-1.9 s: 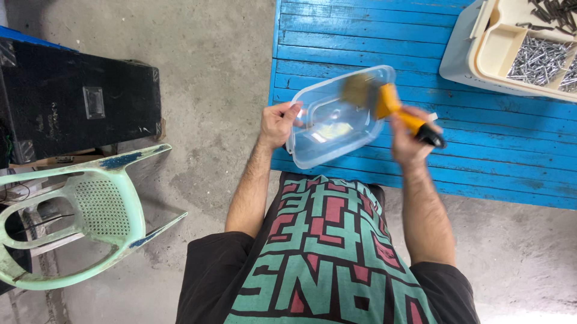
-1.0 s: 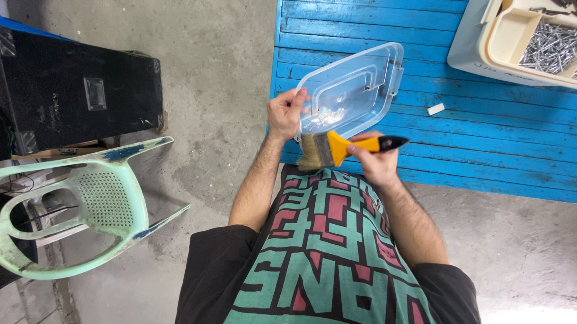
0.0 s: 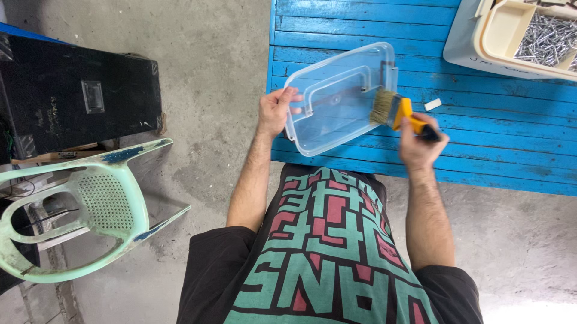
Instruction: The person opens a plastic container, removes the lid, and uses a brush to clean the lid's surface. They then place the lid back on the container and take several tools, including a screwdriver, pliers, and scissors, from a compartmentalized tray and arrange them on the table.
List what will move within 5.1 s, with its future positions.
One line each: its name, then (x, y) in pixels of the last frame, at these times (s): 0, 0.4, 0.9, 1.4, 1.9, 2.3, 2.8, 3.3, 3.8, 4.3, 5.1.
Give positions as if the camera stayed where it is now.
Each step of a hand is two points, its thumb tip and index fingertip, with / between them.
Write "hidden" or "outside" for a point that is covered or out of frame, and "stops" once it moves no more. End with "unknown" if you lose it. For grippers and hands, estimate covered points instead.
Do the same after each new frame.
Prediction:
clear plastic lid with dark handle: (340, 98) (340, 96) (342, 99) (345, 95) (348, 104) (344, 113) (349, 92) (340, 95) (338, 94) (334, 92) (336, 89)
yellow-handled paintbrush: (404, 114) (356, 120) (332, 135) (342, 124) (412, 89) (365, 100) (355, 116) (399, 120) (336, 127) (380, 109) (394, 100)
left hand: (289, 90)/(297, 90) (288, 89)/(295, 91) (295, 90)/(299, 93) (296, 88)/(302, 92) (307, 92)/(311, 95) (309, 92)/(313, 102) (299, 86)/(307, 91) (296, 80)/(301, 83) (292, 78)/(297, 81) (286, 76)/(291, 80) (290, 78)/(294, 86)
right hand: (402, 116)/(410, 113) (363, 132)/(370, 124) (342, 149)/(345, 138) (350, 134)/(356, 127) (418, 90)/(425, 89) (367, 112)/(375, 105) (377, 128)/(380, 120) (398, 125)/(405, 121) (344, 137)/(351, 131) (381, 121)/(389, 118) (388, 110)/(396, 106)

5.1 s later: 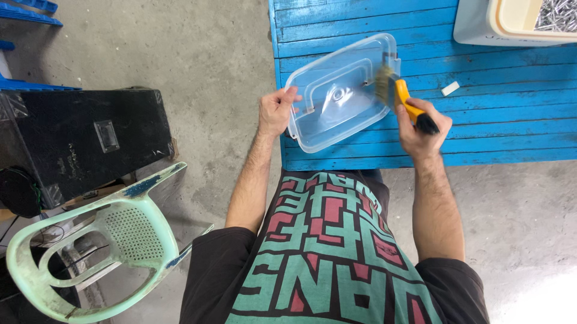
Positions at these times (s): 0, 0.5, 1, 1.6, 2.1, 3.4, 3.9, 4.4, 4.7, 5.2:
clear plastic lid with dark handle: (341, 93) (343, 97) (344, 93) (345, 95) (329, 97) (339, 90) (340, 90) (335, 87) (339, 85) (339, 79)
yellow-handled paintbrush: (402, 95) (415, 90) (343, 146) (333, 146) (480, 109) (390, 75) (387, 55) (398, 51) (378, 106) (360, 134)
left hand: (294, 90)/(299, 96) (297, 93)/(300, 101) (294, 93)/(300, 96) (298, 91)/(302, 93) (324, 157)/(322, 141) (327, 148)/(322, 142) (326, 148)/(323, 144) (327, 145)/(324, 141) (334, 147)/(330, 135) (334, 140)/(306, 109)
right hand: (398, 106)/(406, 101) (412, 102)/(421, 93) (354, 146)/(359, 138) (345, 152)/(349, 143) (506, 123)/(511, 114) (383, 84)/(395, 79) (393, 75)/(398, 69) (400, 63)/(406, 55) (386, 100)/(390, 95) (369, 129)/(375, 121)

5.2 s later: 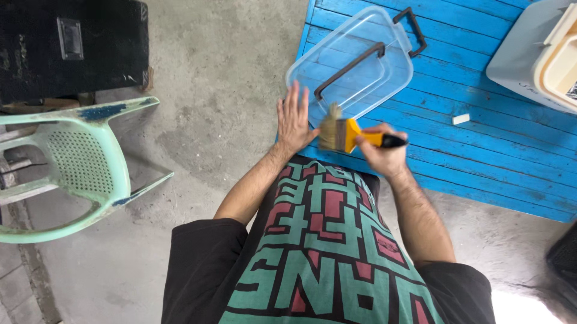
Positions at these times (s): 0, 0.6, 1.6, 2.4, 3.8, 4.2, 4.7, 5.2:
yellow-handled paintbrush: (353, 136) (330, 119) (367, 93) (419, 61) (413, 62) (385, 84) (360, 99) (413, 72)
right hand: (364, 134)/(373, 128) (340, 136)/(340, 128) (375, 108)/(381, 106) (418, 80)/(425, 72) (423, 73)/(431, 67) (394, 95)/(393, 90) (362, 110)/(367, 105) (413, 80)/(417, 77)

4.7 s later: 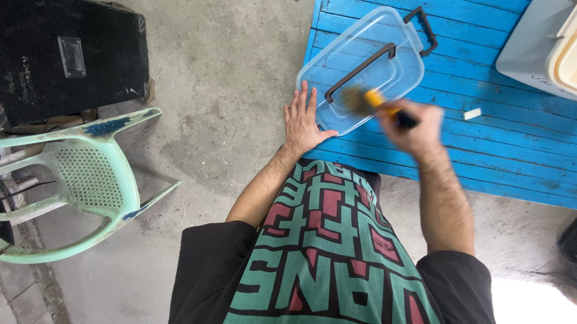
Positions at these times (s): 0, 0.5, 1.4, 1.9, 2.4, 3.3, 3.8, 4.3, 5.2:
yellow-handled paintbrush: (375, 102) (428, 73) (424, 76) (438, 73) (358, 121) (348, 117) (419, 142) (413, 145) (377, 127)
left hand: (336, 135)/(313, 87) (336, 134)/(313, 87) (337, 133)/(314, 85) (336, 134)/(314, 86) (337, 133)/(314, 86) (338, 134)/(315, 86) (335, 130)/(348, 120) (291, 104)/(282, 97) (307, 79)/(287, 50)
right hand: (378, 113)/(382, 108) (428, 80)/(432, 77) (429, 84)/(438, 74) (441, 81)/(448, 75) (365, 135)/(365, 126) (356, 133)/(358, 125) (419, 141)/(428, 139) (434, 140)/(428, 141) (397, 118)/(389, 120)

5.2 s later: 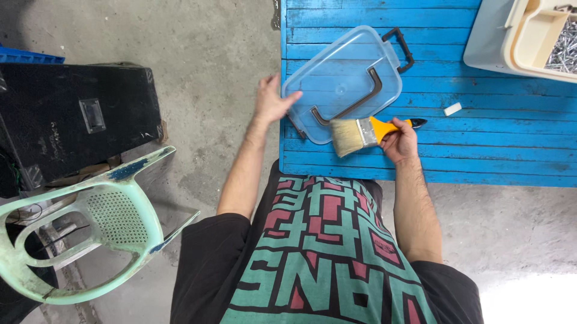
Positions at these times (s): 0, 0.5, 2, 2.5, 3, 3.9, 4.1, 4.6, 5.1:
clear plastic lid with dark handle: (343, 85) (342, 82) (355, 9) (363, 0) outside outside stops
yellow-handled paintbrush: (375, 131) (366, 134) (383, 114) (383, 114) (383, 114) (359, 131) (354, 119) (360, 95) (352, 96)
small white rectangular block: (453, 109) (453, 109) (453, 109) (453, 109) (453, 109) (441, 116) (439, 104) (396, 94) (404, 90)
left hand: (299, 97)/(277, 75) (299, 89)/(288, 76) (298, 43)/(299, 40) (309, 46)/(294, 40) (303, 17)/(288, 8) (357, 151)/(342, 123) (361, 137)/(335, 116) (374, 107)/(338, 94) (366, 116)/(348, 103)
right hand: (395, 119)/(387, 122) (390, 116)/(383, 124) (410, 74)/(422, 62) (420, 33)/(423, 27) (418, 28)/(438, 15) (441, 124)/(438, 111) (431, 112)/(434, 102) (387, 94)/(395, 89) (421, 42)/(419, 42)

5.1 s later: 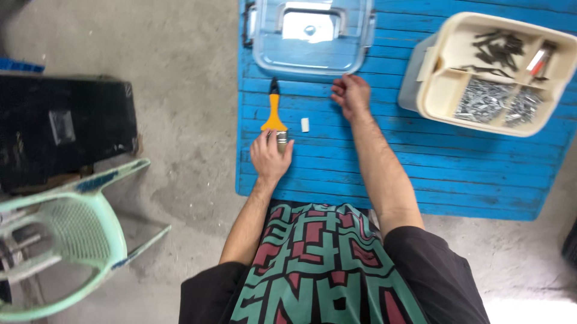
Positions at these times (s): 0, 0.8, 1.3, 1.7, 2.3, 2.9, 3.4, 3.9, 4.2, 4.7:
yellow-handled paintbrush: (274, 123) (301, 124) stops
cream compartment tray of nails: (498, 75) (474, 52) (490, 50) (465, 131) (404, 163) (431, 150) (431, 150) (431, 150) (394, 156) (420, 150)
cream plastic container of tools: (412, 76) (412, 76) (412, 76) (412, 76) (412, 76) (412, 76) (453, 56) (473, 71) stops
left hand: (292, 141)/(275, 129) (435, 56)/(425, 47) (441, 47)/(432, 49) (395, 134)/(391, 129) (354, 153)/(350, 150) (372, 139)/(360, 131) (398, 72)/(388, 61) (357, 120)/(345, 113) (335, 156)/(333, 154) (363, 150)/(359, 149)
right hand: (345, 75)/(344, 75) (530, 92)/(534, 90) (532, 87)/(530, 89) (502, 160)/(502, 159) (428, 173)/(429, 173) (444, 161)/(445, 161) (495, 95)/(494, 89) (455, 138)/(449, 142) (414, 167)/(417, 165) (442, 157)/(445, 154)

